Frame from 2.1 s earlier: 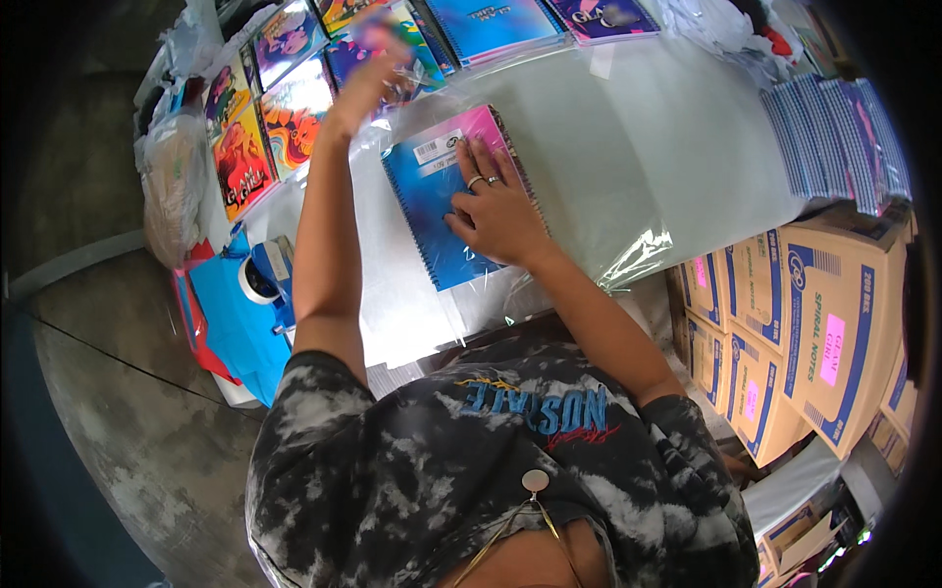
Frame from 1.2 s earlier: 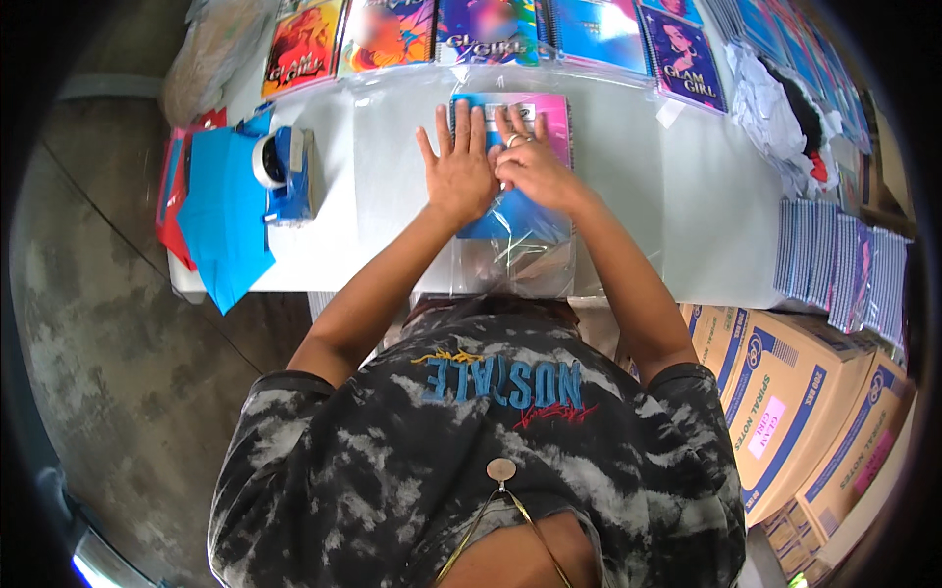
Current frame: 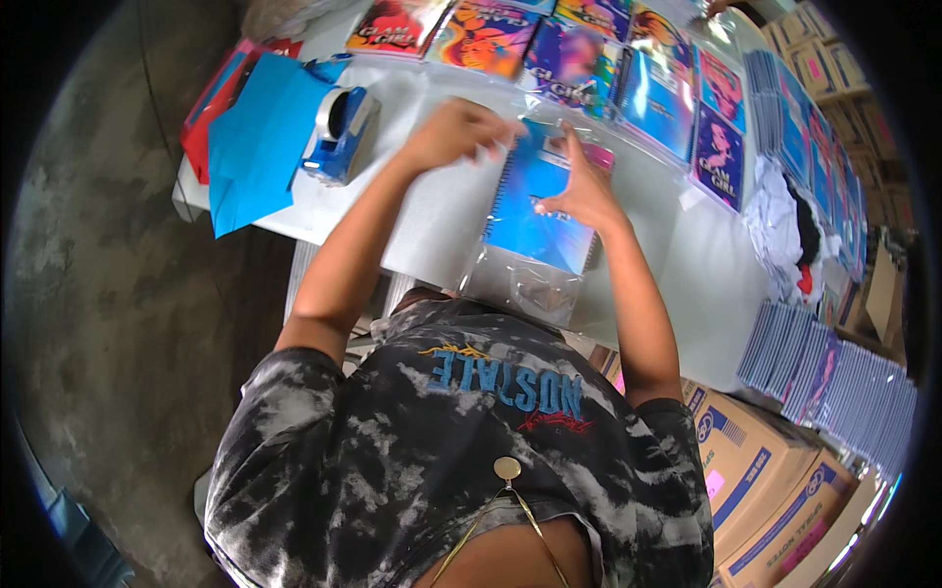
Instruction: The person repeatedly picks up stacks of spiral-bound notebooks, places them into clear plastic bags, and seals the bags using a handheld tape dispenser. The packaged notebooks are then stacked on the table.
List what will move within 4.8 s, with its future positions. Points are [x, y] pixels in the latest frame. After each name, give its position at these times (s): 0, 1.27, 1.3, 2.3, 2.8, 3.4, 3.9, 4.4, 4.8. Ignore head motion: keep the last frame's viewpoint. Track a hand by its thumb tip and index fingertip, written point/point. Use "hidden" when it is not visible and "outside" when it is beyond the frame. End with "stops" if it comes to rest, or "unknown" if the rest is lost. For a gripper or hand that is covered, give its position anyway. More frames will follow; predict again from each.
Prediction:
stack of spiral notebooks with blue-pink cover: [548, 198] [557, 176] [559, 176] [565, 176] [562, 169] [546, 176] [560, 177] [548, 169] [525, 146]
clear plastic wrapping sheet: [539, 228] [552, 191] [555, 191] [564, 167] [561, 172] [541, 187] [556, 185] [544, 175] [514, 144]
left hand: [508, 127]/[504, 142] [510, 148]/[503, 109] [511, 148]/[503, 108] [554, 98]/[577, 69] [533, 213]/[557, 211] [320, 141]/[324, 152] [315, 102]/[318, 113] [531, 205]/[510, 231] [515, 206]/[537, 207]
right hand: [541, 209]/[570, 124] [775, 145]/[807, 150] [800, 173]/[827, 173] [555, 199]/[555, 170] [573, 194]/[571, 185] [574, 199]/[572, 212] [571, 200]/[570, 216] [560, 228]/[560, 169] [559, 167]/[596, 91]

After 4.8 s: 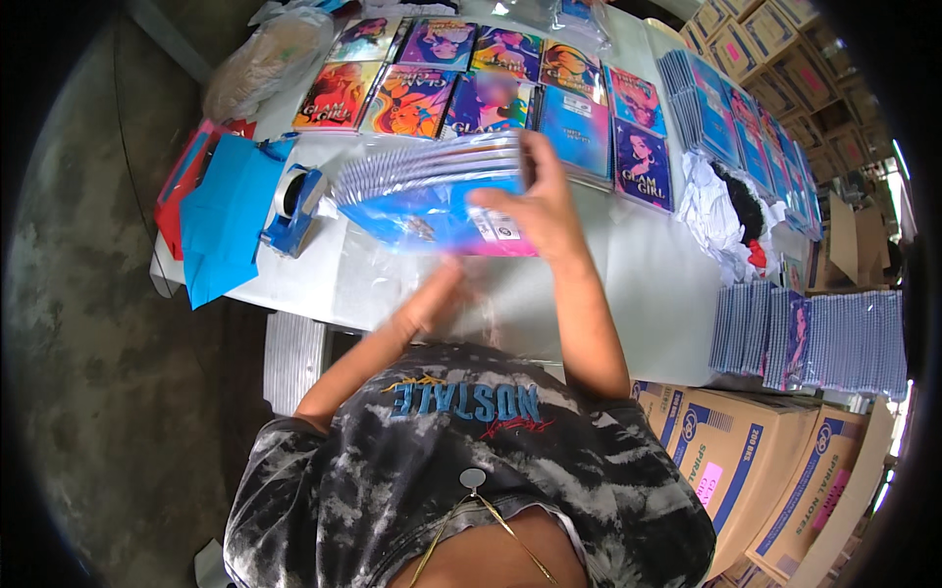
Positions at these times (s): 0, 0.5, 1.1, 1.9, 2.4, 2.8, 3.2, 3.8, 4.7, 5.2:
stack of spiral notebooks with blue-pink cover: [439, 194] [467, 206] [463, 200] [464, 187] [468, 187] [463, 188] [468, 191] [464, 194] [459, 194] [708, 274]
clear plastic wrapping sheet: [430, 194] [467, 192] [463, 195] [467, 180] [469, 184] [463, 188] [468, 191] [464, 194] [459, 194] [723, 281]
left hand: [451, 251]/[475, 250] [451, 184]/[423, 182] [443, 221]/[414, 160] [447, 205]/[451, 184] [465, 123]/[429, 72] [450, 214]/[475, 189] [274, 212]/[282, 222] [239, 246]/[238, 253] [405, 244]/[384, 237] [670, 261]/[710, 227]
right hand: [467, 206]/[496, 134] [488, 186]/[506, 177] [493, 211]/[516, 170] [506, 171]/[533, 150] [472, 210]/[463, 180] [479, 200]/[478, 181] [478, 213]/[479, 220] [482, 206]/[487, 219] [461, 205]/[455, 159] [739, 346]/[787, 318]

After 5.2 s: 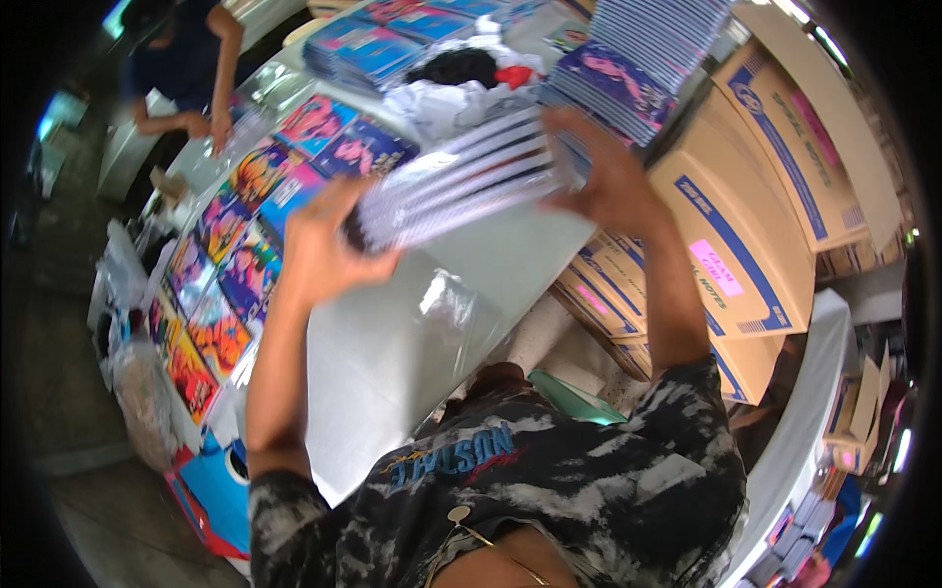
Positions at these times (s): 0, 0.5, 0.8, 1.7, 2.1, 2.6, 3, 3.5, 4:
stack of spiral notebooks with blue-pink cover: [459, 179] [576, 151] stops
clear plastic wrapping sheet: [459, 179] [575, 134] [575, 134] hidden hidden hidden hidden hidden hidden
dark purple notebook with blue-pink back: [361, 151] [361, 151] [361, 153] [354, 378] [405, 415] stops
purple-green portrait notebook with blue-pink back: [291, 201] [291, 201] [291, 201] [291, 201] [318, 203] [289, 241] [369, 343] [366, 335] [361, 329]
multicolour Glam Girl notebook: [250, 272] [250, 272] [250, 272] [250, 272] [264, 281] [191, 341] [330, 375] stops
orange Glam Girl notebook: [218, 335] [218, 335] [218, 335] [218, 335] [218, 335] [218, 335] [218, 335] [220, 327] [236, 308]
left hand: [395, 244]/[381, 181] [541, 112]/[553, 84] [402, 178]/[373, 150] [309, 338]/[310, 341] [271, 288]/[236, 304] [166, 374]/[167, 380] [300, 381]/[274, 383] [232, 338]/[237, 332] [275, 315]/[253, 300]
right hand: [542, 197]/[540, 117] [702, 122]/[704, 91] [746, 160]/[756, 125] [386, 113]/[404, 65] [301, 223]/[312, 198] [318, 230]/[315, 229] [389, 332]/[382, 311] [374, 334]/[362, 307] [377, 360]/[356, 310]

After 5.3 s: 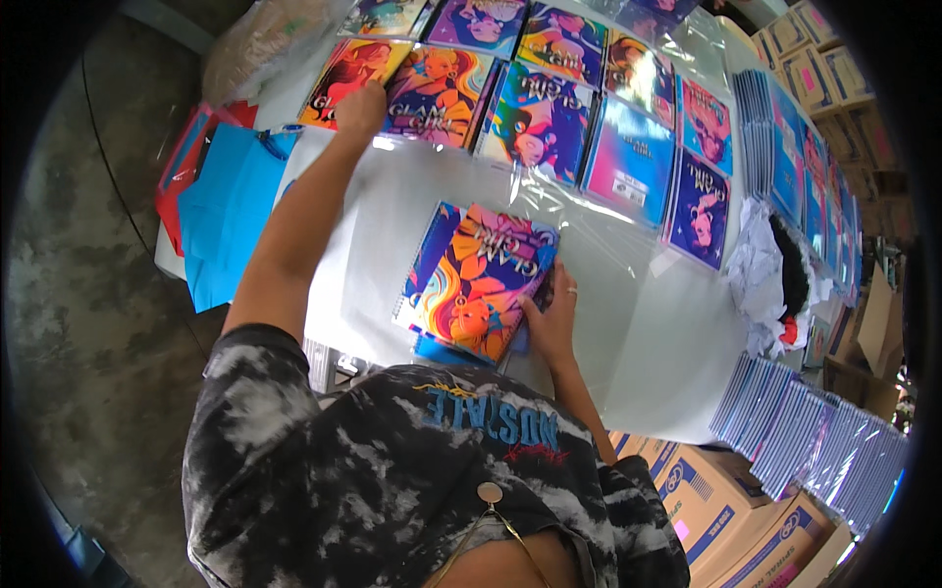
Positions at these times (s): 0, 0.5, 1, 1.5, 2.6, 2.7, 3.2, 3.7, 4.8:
orange Glam Girl notebook: [483, 282] [511, 309] hidden hidden hidden hidden hidden hidden hidden
red-yellow Glam Girl notebook: [353, 82] [473, 281] [471, 281] [471, 281] hidden hidden hidden hidden hidden
yellow-green Glam Girl notebook: [386, 15] [386, 15] [391, 10] outside [409, 293] [409, 293] [409, 293] hidden hidden
violet Glam Girl notebook: [477, 24] [477, 24] [477, 24] [474, 22] [474, 287] [474, 287] [474, 287] hidden hidden
purple-yellow Glam Girl notebook: [562, 43] [562, 43] [562, 43] [562, 43] [567, 45] [566, 44] [407, 61] [422, 306] hidden
orange-haired portrait notebook: [639, 76] [639, 76] [639, 76] [639, 76] [646, 74] [640, 78] [647, 66] [476, 281] hidden
left hand: [383, 94]/[367, 85] [476, 333]/[456, 272] [387, 18]/[358, 8] [361, 25]/[350, 25] [559, 51]/[507, 26] [562, 60]/[511, 29] [321, 100]/[337, 86] [422, 274]/[398, 237] [438, 273]/[426, 227]
right hand: [522, 299]/[560, 260] [525, 300]/[552, 259] [572, 55]/[579, 52] [465, 45]/[533, 31] [644, 102]/[650, 101] [642, 84]/[666, 90] [691, 72]/[684, 55] [543, 252]/[509, 239] [520, 286]/[526, 274]

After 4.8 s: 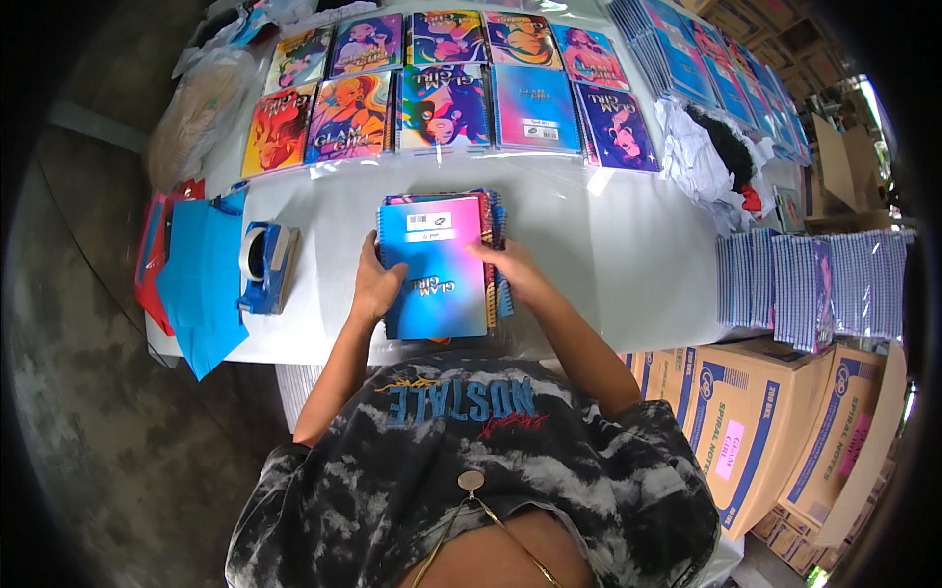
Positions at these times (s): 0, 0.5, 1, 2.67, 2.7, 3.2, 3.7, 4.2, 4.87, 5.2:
left hand: [398, 267]/[376, 234] [411, 250]/[412, 257] [424, 320]/[383, 238] [426, 312]/[380, 249] [427, 312]/[380, 248] [432, 316]/[384, 250] [429, 312]/[378, 277] [422, 317]/[414, 295] [431, 315]/[400, 232] [438, 307]/[388, 219]
right hand: [474, 248]/[478, 241] [454, 261]/[476, 236] [481, 319]/[505, 217] [462, 309]/[496, 243] [463, 309]/[497, 243] [468, 310]/[499, 247] [471, 308]/[502, 240] [492, 308]/[499, 230] [469, 332]/[501, 224] [467, 304]/[505, 235]

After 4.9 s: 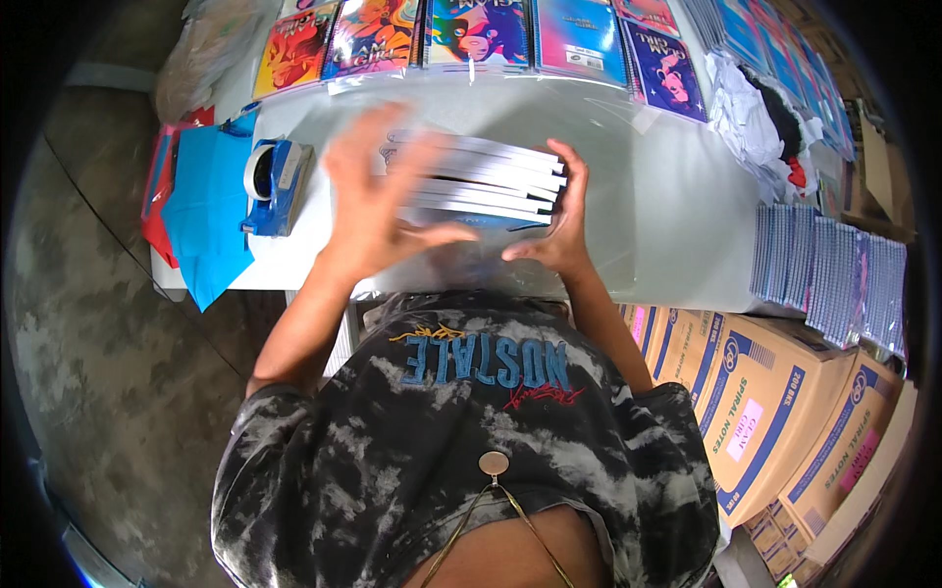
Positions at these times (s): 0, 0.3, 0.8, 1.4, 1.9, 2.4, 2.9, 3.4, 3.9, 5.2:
stack of assorted Glam Girl notebooks: [478, 182] [481, 182] [488, 187] [481, 157] [477, 161] [477, 161] [488, 158] [488, 172] [485, 171] [491, 164]
clear plastic wrapping sheet: hidden hidden [486, 241] [486, 241] [490, 190] [495, 190] [491, 176] [490, 179] [486, 174] [487, 193]
left hand: [459, 236]/[431, 130] [468, 228]/[415, 129] [469, 234]/[450, 186] [465, 173]/[429, 202] [390, 157]/[363, 148] [368, 177]/[362, 186] [461, 168]/[448, 178] [447, 104]/[430, 61] [468, 166]/[458, 124] [470, 325]/[471, 323]
right hand: [503, 258]/[546, 143] [501, 227]/[550, 154] [492, 225]/[517, 186] [498, 171]/[517, 196] [592, 177]/[602, 171] [608, 167]/[608, 181] [525, 160]/[528, 171] [477, 183]/[493, 189] [481, 175]/[490, 181] [498, 188]/[480, 198]

